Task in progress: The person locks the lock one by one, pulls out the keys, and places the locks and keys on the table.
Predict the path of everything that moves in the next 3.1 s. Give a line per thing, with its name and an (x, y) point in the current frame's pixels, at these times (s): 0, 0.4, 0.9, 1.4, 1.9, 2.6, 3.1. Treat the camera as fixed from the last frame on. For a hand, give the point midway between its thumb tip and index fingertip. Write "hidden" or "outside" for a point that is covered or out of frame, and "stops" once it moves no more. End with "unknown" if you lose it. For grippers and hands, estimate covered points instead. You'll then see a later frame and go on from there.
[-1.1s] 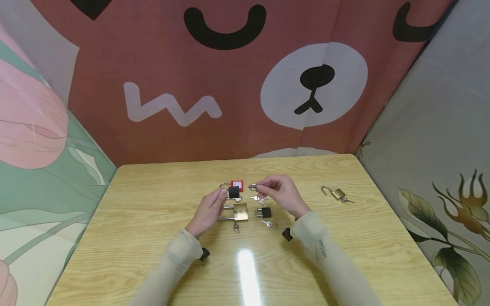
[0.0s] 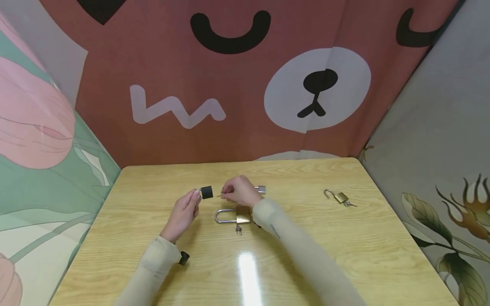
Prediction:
small silver key: (220, 196) (213, 199) (209, 202) stops
left hand: (201, 198) (200, 198) (201, 199) (201, 192) (203, 184) (207, 187) (210, 191)
right hand: (223, 197) (214, 202) (216, 200) (210, 187) (209, 185) (216, 190) (216, 192)

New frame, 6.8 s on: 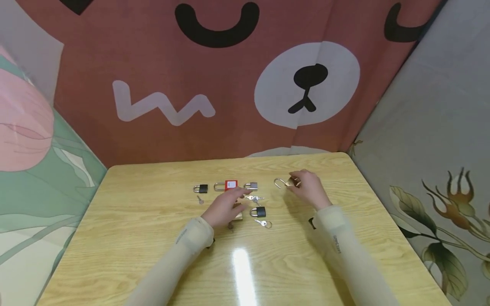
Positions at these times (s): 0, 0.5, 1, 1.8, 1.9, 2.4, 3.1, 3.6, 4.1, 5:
medium brass padlock: (289, 182) (260, 183) (258, 183) (257, 183) (256, 184) (254, 187) (253, 188) (251, 188) (248, 189) (247, 190)
left hand: (253, 199) (250, 189) (247, 192) (246, 187) (246, 186) (245, 185) (246, 192) (245, 192) stops
right hand: (291, 181) (258, 184) (256, 184) (254, 185) (254, 185) (253, 188) (253, 190) (251, 189) (249, 190) (245, 188)

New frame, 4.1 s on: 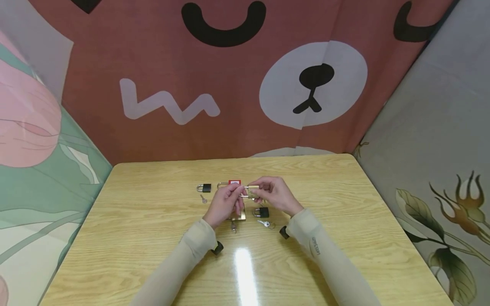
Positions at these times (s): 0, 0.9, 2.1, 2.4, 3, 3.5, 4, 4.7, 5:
silver key of the brass padlock: (262, 191) (259, 189) hidden hidden (259, 191) (259, 191) (276, 183) (289, 193) (287, 196)
left hand: (247, 192) (245, 192) (246, 192) (243, 195) (242, 193) (243, 195) (235, 194) (238, 194) (239, 194)
right hand: (252, 190) (249, 188) (248, 187) (247, 188) (259, 189) (261, 191) (280, 182) (290, 191) (289, 193)

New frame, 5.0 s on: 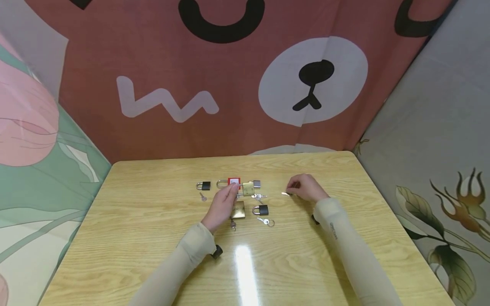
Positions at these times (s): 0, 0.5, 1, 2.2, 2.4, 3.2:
medium brass padlock: (247, 188) (248, 187) (253, 190) (283, 180) (283, 181) (280, 185)
left hand: (239, 192) (240, 191) (245, 192) (275, 188) (276, 189) (278, 191)
right hand: (289, 191) (281, 184) (253, 192) (285, 182) (285, 182) (282, 185)

